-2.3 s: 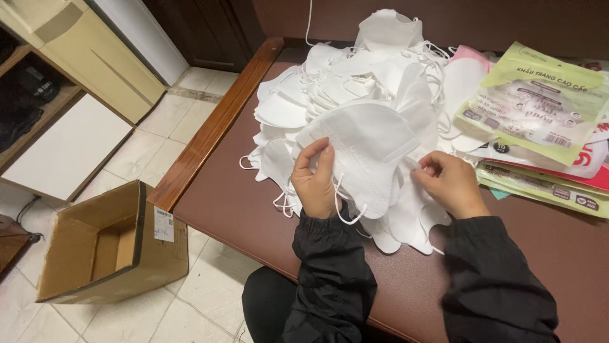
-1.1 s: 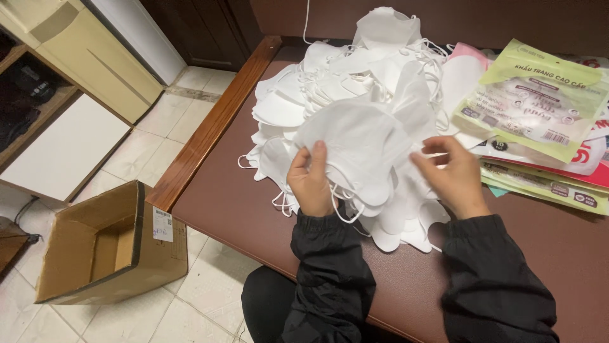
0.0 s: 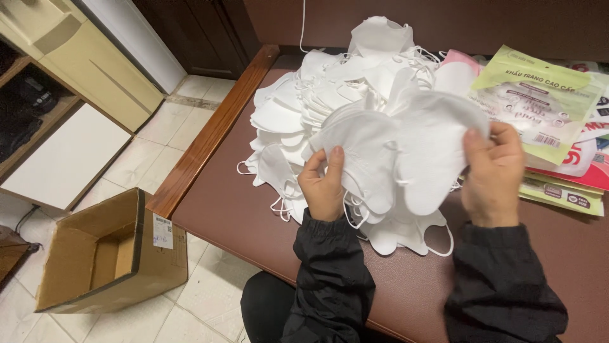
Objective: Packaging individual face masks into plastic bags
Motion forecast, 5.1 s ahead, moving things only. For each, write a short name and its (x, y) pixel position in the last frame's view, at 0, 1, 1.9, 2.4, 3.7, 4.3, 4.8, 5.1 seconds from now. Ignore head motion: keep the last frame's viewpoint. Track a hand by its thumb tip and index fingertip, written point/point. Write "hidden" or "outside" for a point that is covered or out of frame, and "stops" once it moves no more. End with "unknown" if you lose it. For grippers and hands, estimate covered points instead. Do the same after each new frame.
stack of white face masks: (360, 157) (365, 153) (366, 151) (359, 149) (339, 148) (353, 147) (339, 148) (340, 149)
white face mask: (433, 148) (370, 153) hidden hidden hidden hidden hidden hidden
white face mask: hidden hidden (477, 127) (398, 156) (341, 141) hidden hidden hidden
white face mask: hidden hidden hidden hidden hidden (405, 158) (342, 148) hidden
left hand: (339, 149)/(337, 152) (340, 146)/(332, 146) (341, 150)/(335, 149) (373, 151)/(364, 154) (322, 149)/(303, 138) (364, 156)/(365, 146) (317, 148)/(308, 139) (319, 149)/(307, 140)
right hand: (470, 132)/(480, 126) (406, 170)/(415, 155) (515, 128)/(524, 127) (440, 145)/(444, 141) (427, 158)/(434, 154) (444, 135)/(453, 134) (406, 156)/(420, 141) (398, 180)/(400, 166)

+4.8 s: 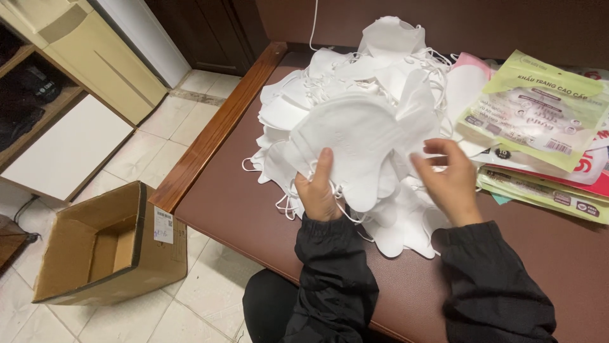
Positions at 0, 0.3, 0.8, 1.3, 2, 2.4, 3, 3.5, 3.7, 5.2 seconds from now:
stack of white face masks: (348, 148) (350, 148) (346, 146) (369, 155) (366, 151) (352, 150) (363, 152) (374, 152) (368, 152) (388, 160)
white face mask: hidden hidden (468, 135) (395, 155) (374, 147) hidden hidden hidden hidden hidden
white face mask: hidden hidden hidden hidden hidden hidden (426, 149) (394, 155) (377, 150) hidden
left hand: (327, 147)/(317, 138) (329, 148)/(316, 138) (331, 148)/(316, 136) (365, 149)/(351, 141) (347, 144)/(330, 136) (335, 144)/(319, 136) (356, 149)/(348, 137) (368, 150)/(353, 142) (353, 147)/(338, 139) (376, 159)/(351, 132)
right hand: (414, 157)/(429, 143) (404, 182)/(407, 168) (505, 135)/(519, 134) (436, 144)/(446, 142) (393, 172)/(407, 158) (417, 158)/(421, 154) (462, 136)/(475, 134) (450, 139)/(459, 139) (423, 159)/(461, 136) (431, 141)/(432, 134)

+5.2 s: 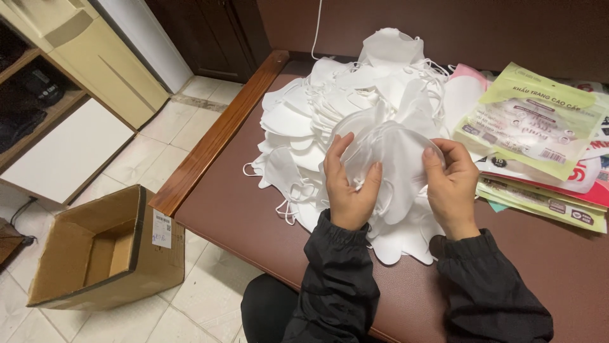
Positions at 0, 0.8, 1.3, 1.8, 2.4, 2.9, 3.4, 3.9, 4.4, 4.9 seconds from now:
stack of white face masks: (388, 167) (379, 178) (462, 185) (498, 210) (500, 187) (508, 200) (506, 192) (511, 191) (493, 190) (486, 177)
left hand: (377, 165)/(352, 139) (357, 160)/(349, 153) (439, 238)/(415, 141) (508, 235)/(496, 200) (507, 209)/(499, 183) (503, 187)/(497, 178) (504, 208)/(495, 205) (503, 208)/(498, 196) (489, 185)/(487, 165) (480, 159)/(474, 151)
right hand: (430, 149)/(431, 142) (395, 161)/(389, 158) (469, 187)/(489, 191) (469, 221)/(477, 192) (491, 212)/(497, 200) (503, 223)/(506, 196) (504, 216)/(506, 194) (502, 216)/(511, 198) (511, 211)/(520, 182) (522, 207)/(518, 179)

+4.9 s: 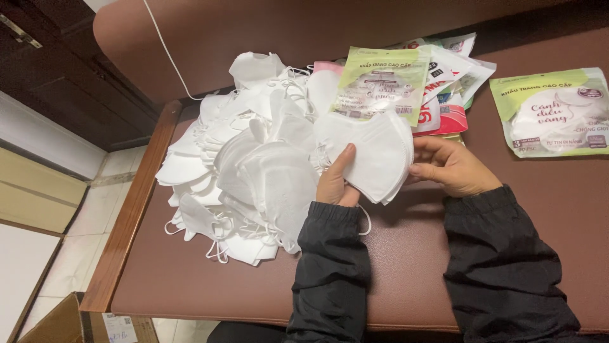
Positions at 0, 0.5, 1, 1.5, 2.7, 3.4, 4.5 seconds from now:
left hand: (356, 143)/(353, 136) (351, 140)/(354, 134) (348, 141)/(353, 133) (344, 141)/(348, 134) stops
right hand: (409, 167)/(398, 145) (411, 159)/(416, 116) (407, 162)/(403, 146) (405, 156)/(400, 139) (403, 153)/(404, 121) (401, 160)/(399, 139) (403, 154)/(398, 139)

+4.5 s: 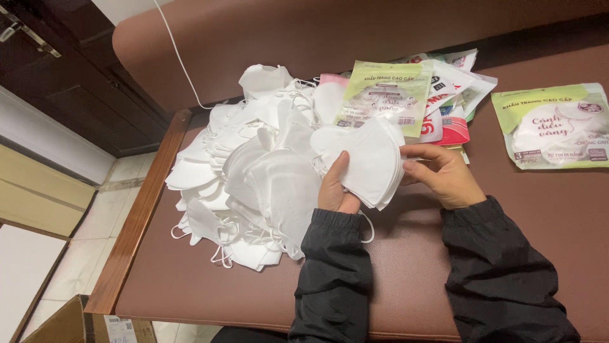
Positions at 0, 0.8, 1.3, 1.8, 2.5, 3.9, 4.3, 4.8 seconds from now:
stack of white face masks: (364, 160) (363, 159) (364, 159) (363, 159) (364, 158) (363, 159) (365, 159) (389, 143)
right hand: (406, 164)/(401, 149) (402, 167)/(399, 148) (405, 163)/(400, 147) (402, 167)/(399, 150) (402, 167)/(403, 135) (401, 166)/(398, 149) (396, 167)/(406, 129) (420, 156)/(424, 137)

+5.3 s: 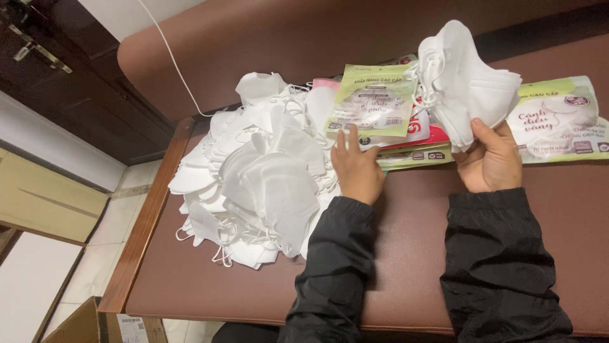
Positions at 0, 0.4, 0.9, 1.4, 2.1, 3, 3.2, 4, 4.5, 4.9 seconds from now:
stack of white face masks: (464, 86) (475, 82) (483, 83) (467, 92) (448, 109) (398, 211) (395, 209) (404, 170) (370, 152) (371, 147)
green plastic mask bag: (373, 101) (377, 102) (372, 155) (372, 161) (368, 154) (351, 124) (340, 128) (337, 136) (340, 137) (366, 141)
left hand: (368, 167)/(376, 152) (376, 156)/(371, 136) (320, 145)/(323, 145) (439, 191)/(400, 148) (385, 186)/(392, 183) (350, 167)/(356, 146) (343, 167)/(350, 145) (359, 167)/(359, 148) (377, 163)/(378, 143) (398, 172)/(404, 158)
right hand: (471, 122)/(485, 103) (483, 119)/(493, 102) (488, 119)/(498, 100) (477, 123)/(486, 103) (470, 132)/(478, 103) (412, 192)/(388, 152) (407, 193)/(384, 164) (429, 161)/(422, 137) (395, 160)/(397, 141) (407, 172)/(400, 162)

